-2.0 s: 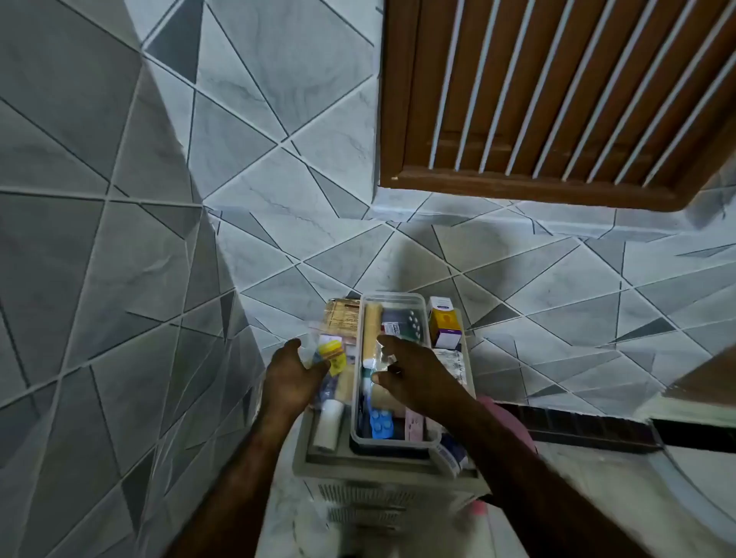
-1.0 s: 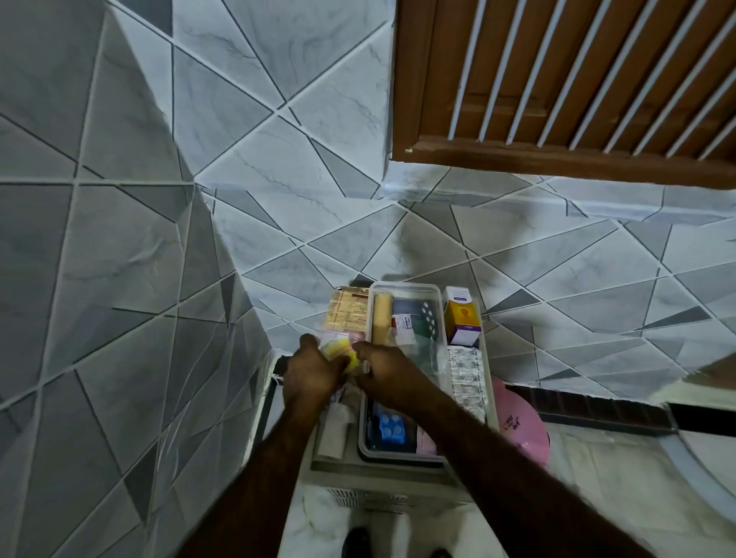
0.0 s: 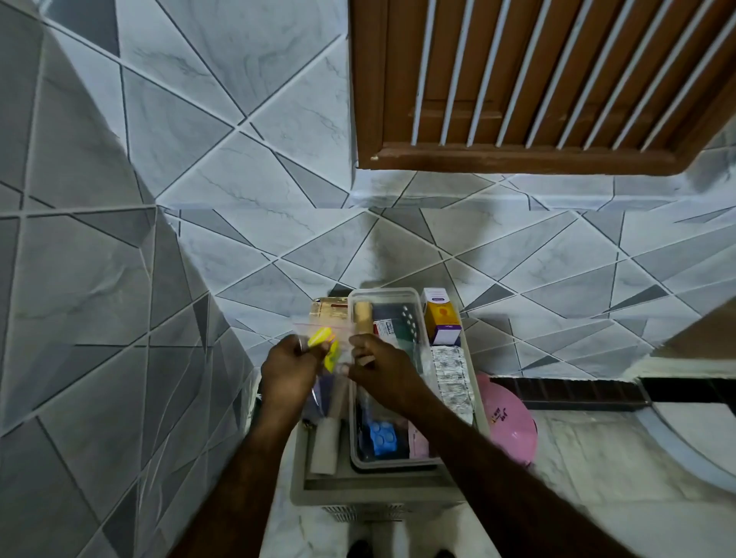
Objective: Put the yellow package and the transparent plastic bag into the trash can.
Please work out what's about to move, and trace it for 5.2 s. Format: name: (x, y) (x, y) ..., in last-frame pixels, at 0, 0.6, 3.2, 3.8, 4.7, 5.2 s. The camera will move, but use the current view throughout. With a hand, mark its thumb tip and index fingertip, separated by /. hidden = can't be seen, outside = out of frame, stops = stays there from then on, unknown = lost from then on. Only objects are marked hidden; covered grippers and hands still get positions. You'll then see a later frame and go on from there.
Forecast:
clear bag with yellow package: (324, 347) (463, 333) (514, 409) hidden hidden hidden
left hand: (329, 340)/(322, 356) (476, 342)/(477, 334) (493, 399)/(492, 402) (526, 387)/(529, 390) (563, 295)/(569, 284) (396, 367)/(391, 337)
right hand: (339, 367)/(346, 340) (479, 343)/(480, 335) (525, 414)/(528, 413) (538, 394)/(540, 398) (579, 308)/(572, 294) (449, 345)/(443, 330)

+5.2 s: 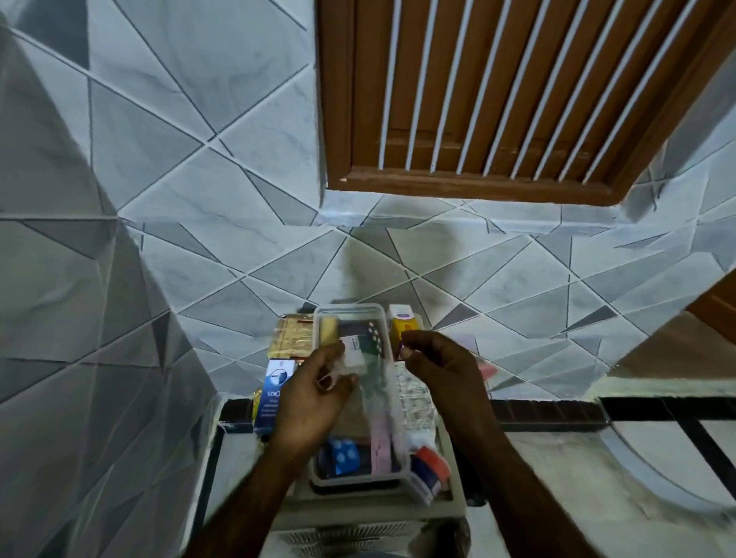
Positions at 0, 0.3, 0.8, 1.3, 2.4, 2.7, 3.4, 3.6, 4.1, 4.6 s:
transparent plastic bag with beige contents: (362, 403) (362, 403) (371, 397) (365, 369) (498, 388) (495, 417) (478, 421) (480, 419) hidden hidden
left hand: (356, 376)/(351, 346) (356, 399)/(347, 367) (371, 407)/(357, 372) (377, 386)/(353, 348) (491, 363)/(502, 364) (490, 391)/(488, 393) (471, 420)/(463, 424) (474, 424)/(460, 422) (516, 376)/(502, 361) (517, 336)/(507, 302)
right hand: (407, 353)/(402, 339) (375, 375)/(377, 357) (375, 386)/(373, 361) (388, 355)/(388, 340) (553, 374)/(552, 357) (545, 403)/(540, 396) (499, 434)/(498, 436) (496, 434)/(494, 433) (527, 371)/(524, 364) (533, 335)/(534, 318)

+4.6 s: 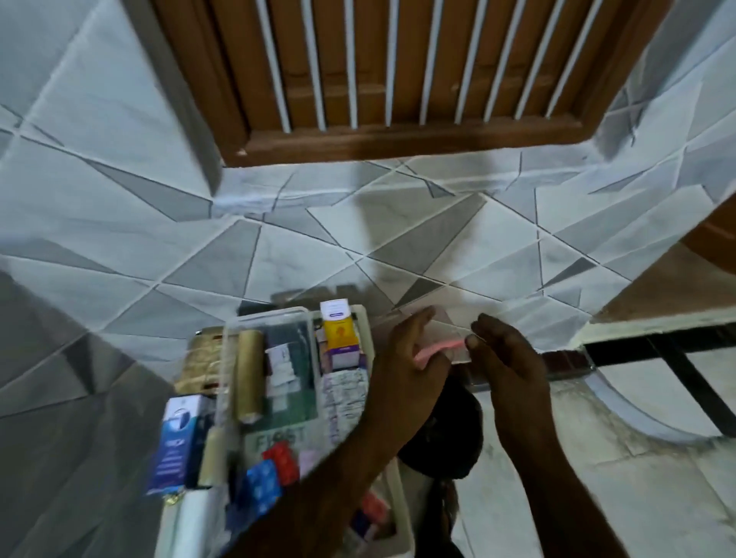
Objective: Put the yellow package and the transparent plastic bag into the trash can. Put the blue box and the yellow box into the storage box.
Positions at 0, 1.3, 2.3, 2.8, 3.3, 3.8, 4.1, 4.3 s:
blue medicine box: (179, 444) (179, 444) (161, 400) (231, 351) (230, 363) (245, 347) stops
yellow and white medicine box: (340, 333) (340, 333) (336, 321) (301, 315) (279, 337) (286, 335) (282, 343) (283, 350)
left hand: (448, 350)/(437, 303) (208, 433)/(199, 394) (179, 414)/(155, 410) (245, 362)/(225, 350) (246, 374)/(225, 362) (260, 360)/(243, 341) stops
right hand: (473, 340)/(476, 317) (297, 392)/(296, 372) (320, 335)/(340, 324) (284, 334)/(303, 320) (259, 353)/(281, 341) (265, 355)/(287, 340) (265, 359)/(287, 346) (263, 388)/(276, 370)

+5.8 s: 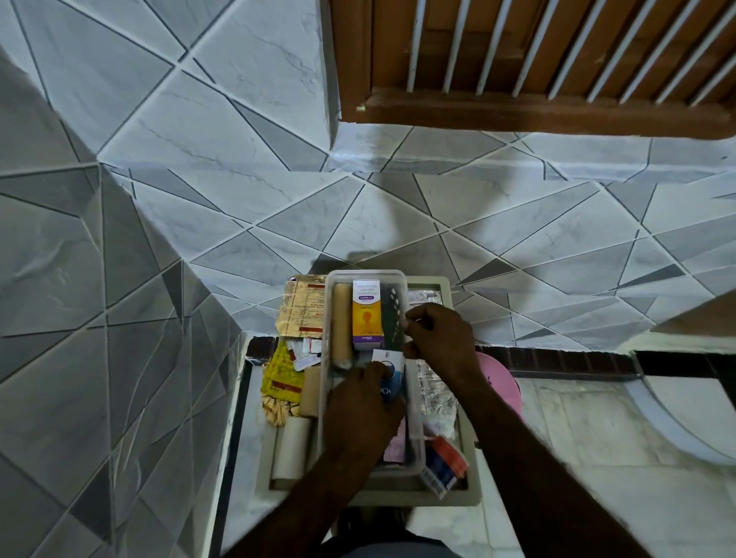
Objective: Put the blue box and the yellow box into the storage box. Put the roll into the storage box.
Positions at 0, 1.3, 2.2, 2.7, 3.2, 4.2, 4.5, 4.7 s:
short tan bandage roll: (311, 391) (311, 391) (311, 391) (312, 382) (329, 340) (392, 284) (389, 285) (386, 290)
yellow medicine strip: (283, 374) (286, 355) (281, 376) (290, 381) stops
left hand: (401, 393)/(390, 364) (300, 371)/(296, 362) (307, 396)/(293, 394) (336, 389)/(322, 402) (330, 341)/(330, 342) (292, 418)/(283, 406) (314, 444)/(291, 418) (314, 440)/(292, 419)
right hand: (407, 323)/(407, 320) (447, 368)/(457, 368) (439, 372)/(464, 377) (442, 362)/(460, 363) (358, 346)/(363, 346) (391, 288)/(399, 284) (389, 290)/(399, 282) (387, 295)/(394, 288)

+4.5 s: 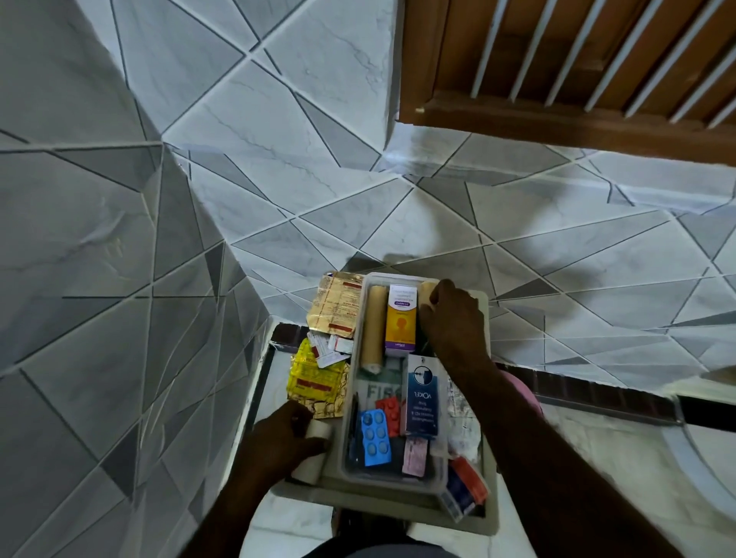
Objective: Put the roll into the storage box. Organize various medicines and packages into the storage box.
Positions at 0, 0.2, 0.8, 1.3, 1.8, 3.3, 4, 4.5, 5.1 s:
short tan bandage roll: (427, 295) (424, 299) (423, 313) (423, 323) stops
white bandage roll: (312, 452) (312, 450) (367, 383) (396, 369) (396, 375) stops
red and blue wrapped roll: (463, 488) (463, 488) (463, 488) (463, 488) (463, 488) (468, 478) (390, 439) (382, 439) (372, 445)
small white and red medicine packet: (329, 350) (329, 350) (329, 350) (329, 350) (329, 350) (329, 350) (336, 345) (331, 335) (319, 384)
left hand: (333, 444)/(314, 414) (333, 440)/(314, 415) (381, 375)/(358, 350) (412, 367)/(392, 351) (391, 367)/(393, 357) (311, 378)/(309, 379) (352, 348)/(324, 350) (344, 350)/(337, 350) (303, 393)/(301, 383)
right hand: (427, 300)/(438, 293) (424, 304)/(432, 298) (426, 305)/(424, 311) (442, 314)/(440, 315) (434, 324)/(434, 324) (474, 458)/(479, 472) (388, 418)/(397, 418) (383, 414)/(388, 410) (372, 421)/(373, 421)

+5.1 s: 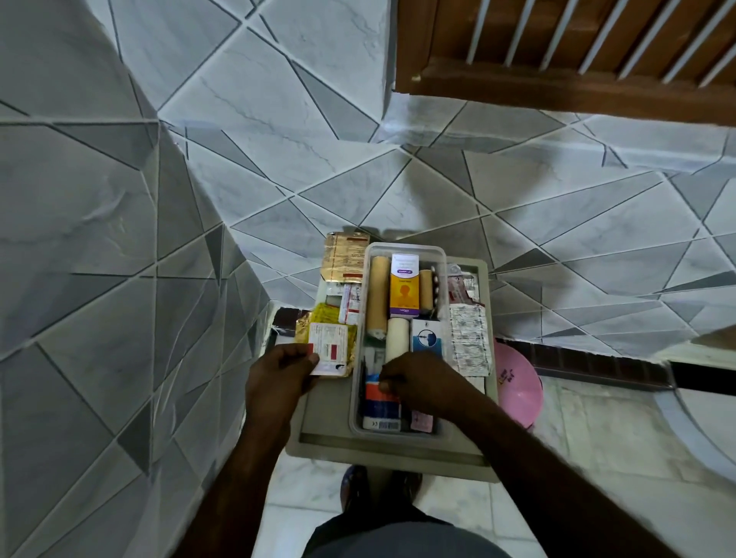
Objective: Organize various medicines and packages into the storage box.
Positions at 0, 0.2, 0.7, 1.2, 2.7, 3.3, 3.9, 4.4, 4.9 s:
small white and red medicine packet: (328, 349) (358, 339) (377, 359) (372, 354) stops
gold foil medicine strip: (344, 258) (344, 258) (344, 258) (344, 258) (343, 256) (340, 269) (338, 272) (330, 268) (330, 251)
silver blister pack: (469, 338) (469, 338) (469, 338) (469, 338) (469, 338) (469, 338) (469, 338) (466, 331) (475, 322)
left hand: (313, 357)/(311, 348) (346, 349)/(344, 342) (372, 343)/(368, 343) (360, 324)/(359, 335) (329, 271)/(331, 270) (325, 286)/(324, 280) (319, 289)/(321, 285) (308, 284)/(309, 279) (303, 272)/(307, 266)
right hand: (381, 380)/(382, 381) (391, 373)/(389, 372) (439, 354)/(436, 354) (453, 335)/(447, 339) (476, 320)/(471, 320) (476, 325)/(472, 324) (475, 331)/(470, 331) (472, 338)/(491, 327) (497, 334)/(493, 325)

